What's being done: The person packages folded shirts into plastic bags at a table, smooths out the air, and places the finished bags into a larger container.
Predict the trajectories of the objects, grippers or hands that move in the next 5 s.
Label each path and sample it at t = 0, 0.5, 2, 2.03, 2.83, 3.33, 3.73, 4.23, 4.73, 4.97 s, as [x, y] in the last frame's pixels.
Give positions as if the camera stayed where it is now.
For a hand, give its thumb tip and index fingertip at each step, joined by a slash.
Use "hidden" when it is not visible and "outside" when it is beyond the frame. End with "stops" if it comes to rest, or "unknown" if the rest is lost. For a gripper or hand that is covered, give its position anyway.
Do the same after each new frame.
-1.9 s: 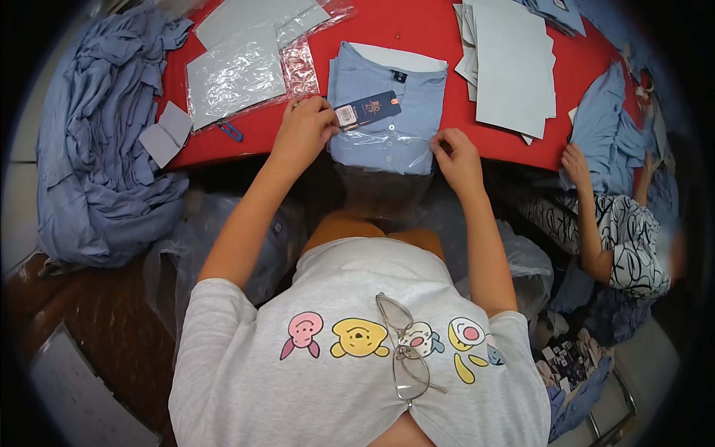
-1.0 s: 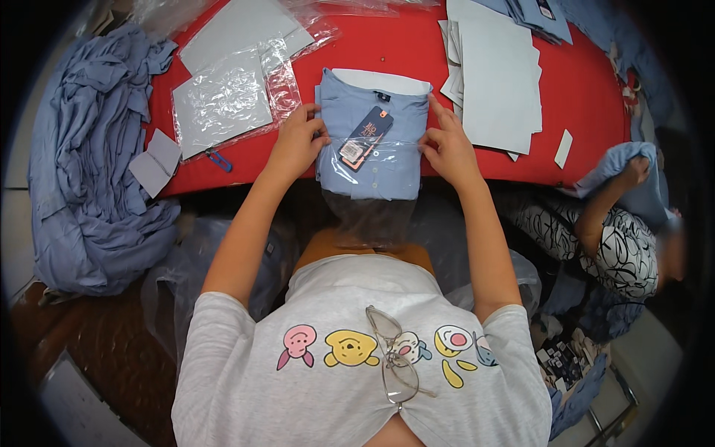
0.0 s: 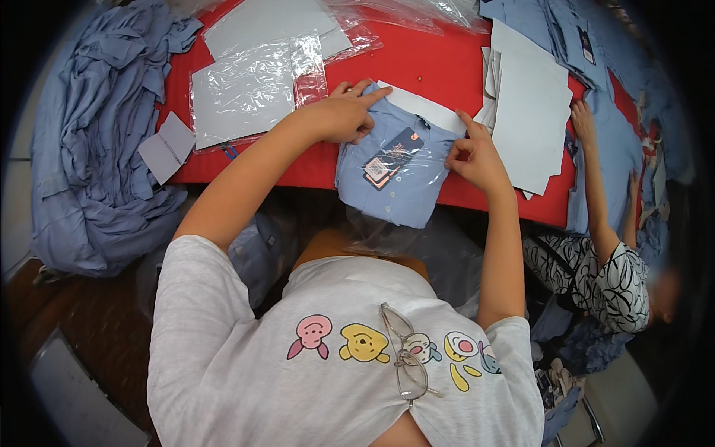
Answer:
folded light blue shirt with hang tags: [399, 155] [392, 164] [393, 165] [393, 166] [391, 166] [395, 170] [423, 113] [400, 150] [404, 143] [414, 128]
clear plastic bag: [390, 191] [382, 194] [386, 199] [386, 200] [383, 200] [382, 199] [409, 171] [415, 86] stops
left hand: [356, 141]/[354, 136] [351, 142]/[350, 138] [344, 192]/[343, 186] [344, 190]/[342, 185] [342, 156]/[337, 151] [369, 157]/[365, 144] [365, 122]/[369, 85] [333, 178]/[354, 173] [390, 202]/[410, 177] [403, 180]/[405, 160]
right hand: [454, 165]/[457, 161] [442, 179]/[447, 176] [445, 172]/[451, 167] [445, 173]/[450, 168] [442, 146]/[450, 144] [418, 188]/[428, 170] [456, 164]/[458, 129] [456, 187]/[470, 167] [412, 211]/[412, 201] [418, 201]/[415, 190]

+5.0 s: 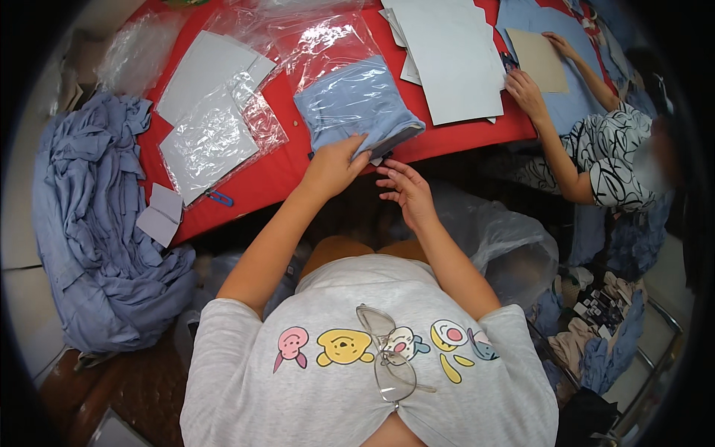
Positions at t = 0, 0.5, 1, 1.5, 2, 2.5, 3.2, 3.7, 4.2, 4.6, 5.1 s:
folded light blue shirt with hang tags: [356, 108] [352, 111] [356, 110] [360, 101] [362, 91] [359, 92] [358, 77] [364, 78] [368, 75] [369, 73] [364, 81]
clear plastic bag: [341, 74] [339, 75] [342, 66] [350, 63] [352, 60] [351, 65] [357, 72] [363, 74] [367, 73] [366, 74] [364, 86]
left hand: [367, 157]/[363, 140] [362, 147]/[357, 143] [364, 166]/[367, 142] [367, 149]/[372, 131] [364, 134]/[366, 111] [359, 134]/[368, 115] [357, 110]/[361, 99] [379, 154]/[378, 144] [374, 128]/[367, 127] [374, 119]/[367, 116] [378, 132]/[385, 111]
right hand: [392, 170]/[386, 164] [400, 144]/[409, 138] [399, 144]/[404, 130] [395, 130]/[382, 125] [393, 131]/[383, 131] [393, 136]/[379, 130] [384, 146]/[372, 154] [394, 143]/[381, 150] [396, 141]/[380, 149] [404, 150]/[389, 158] [389, 167]/[377, 178]

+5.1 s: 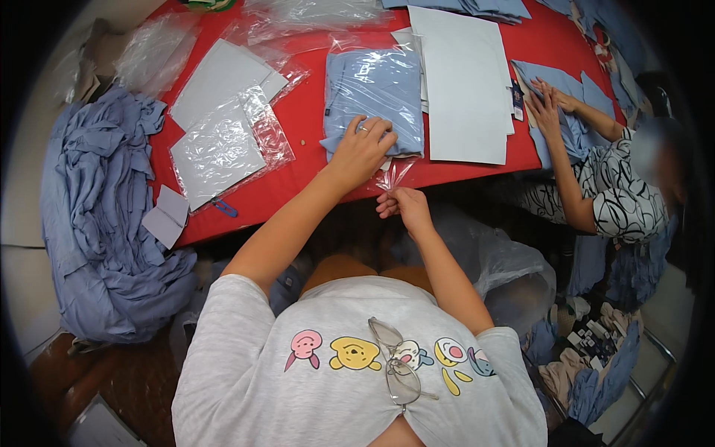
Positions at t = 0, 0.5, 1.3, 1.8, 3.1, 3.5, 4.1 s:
folded light blue shirt with hang tags: [374, 103] [376, 92] [370, 136] [374, 140] [369, 138] [341, 98] [316, 93]
clear plastic bag: [374, 107] [374, 107] [362, 143] [367, 147] [370, 150] [333, 104] [322, 109]
left hand: [385, 155]/[393, 135] [357, 138]/[354, 125] [311, 104]/[308, 108] [318, 97]/[313, 104] [370, 147]/[356, 112] [305, 104]/[345, 96] [317, 204]/[332, 204]
right hand: [393, 190]/[381, 199] [392, 206]/[382, 208] [329, 148]/[326, 125] [334, 148]/[327, 119] [401, 215]/[407, 207] [318, 170]/[323, 162] [348, 181]/[346, 173]

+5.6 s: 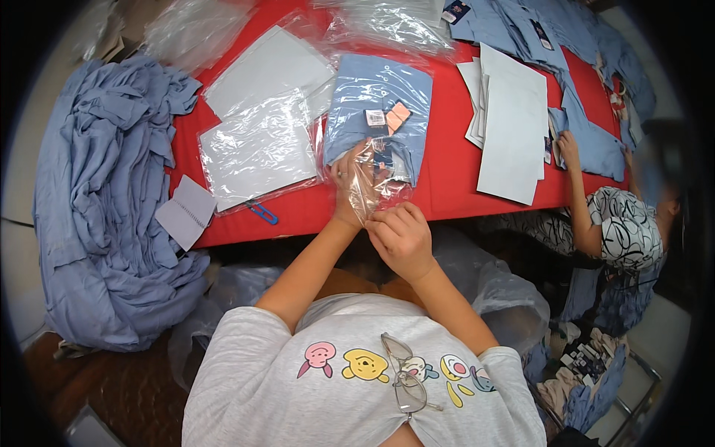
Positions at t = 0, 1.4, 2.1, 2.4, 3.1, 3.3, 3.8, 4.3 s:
folded light blue shirt with hang tags: [378, 120] [379, 126] [376, 128] [379, 125] [383, 117] [382, 117] [387, 111] [391, 110]
clear plastic bag: [377, 132] [376, 140] [377, 142] [379, 139] [383, 134] [383, 134] [386, 131] [391, 128]
left hand: [386, 171]/[372, 144] [385, 165]/[392, 138] [389, 184]/[371, 146] [376, 183]/[372, 154] [392, 180]/[397, 153] [403, 180]/[412, 153] [404, 174]/[401, 151] [391, 156]/[402, 133]
right hand: [371, 228]/[372, 225] [363, 242]/[365, 240] unknown

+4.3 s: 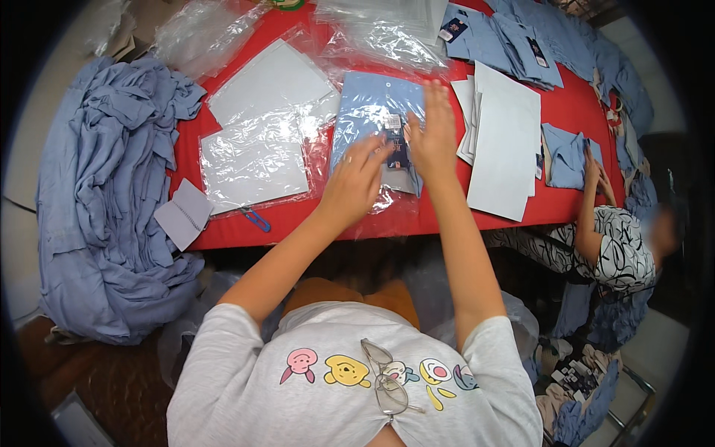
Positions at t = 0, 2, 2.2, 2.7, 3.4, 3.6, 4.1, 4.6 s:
folded light blue shirt with hang tags: [380, 131] [384, 196] [387, 197] [384, 200] [387, 197] stops
clear plastic bag: [379, 149] [398, 197] [400, 197] stops
left hand: [378, 176]/[389, 153] [368, 206]/[358, 159] [371, 206]/[359, 159] [362, 205]/[354, 157] [362, 202]/[358, 154] [363, 202]/[358, 154] [364, 203]/[362, 156] [367, 200]/[367, 157]
right hand: [410, 119]/[426, 91] [468, 215]/[452, 200] [459, 208]/[442, 201] [485, 236]/[482, 223] [428, 206]/[423, 199] [427, 211]/[421, 202] [424, 205]/[418, 197] [425, 209]/[421, 205]

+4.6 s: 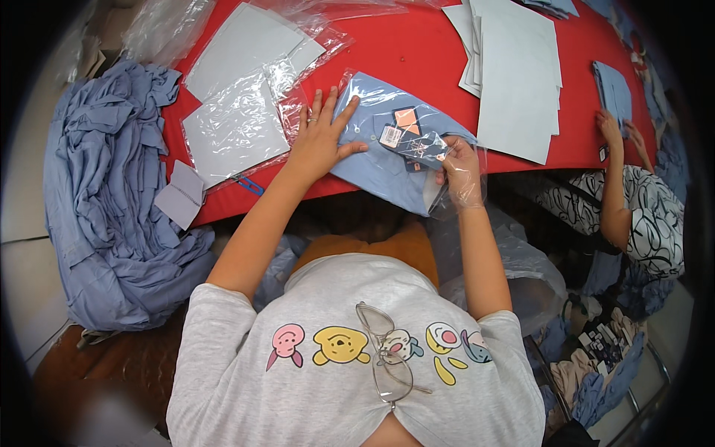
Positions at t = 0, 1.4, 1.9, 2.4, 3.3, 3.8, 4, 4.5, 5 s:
folded light blue shirt with hang tags: [397, 142] [389, 140] [391, 137] [399, 122] [373, 97] [374, 99] [375, 96] stops
clear plastic bag: [404, 146] [401, 148] [404, 147] [421, 113] [376, 119] [373, 102] [374, 97] stops
left hand: [366, 147]/[359, 99] [381, 152]/[398, 125] [430, 136]/[440, 104] [385, 92]/[395, 70] [339, 188]/[339, 181] [331, 149]/[332, 147] [332, 116]/[336, 127] [369, 115]/[372, 85] [378, 104]/[378, 70]
right hand: [434, 153]/[429, 148] [491, 183]/[487, 181] [426, 225]/[421, 215] [510, 143]/[511, 141] [433, 193]/[428, 185] [434, 139]/[433, 139] [428, 116]/[428, 121] [392, 118]/[392, 87] [385, 113]/[385, 78]

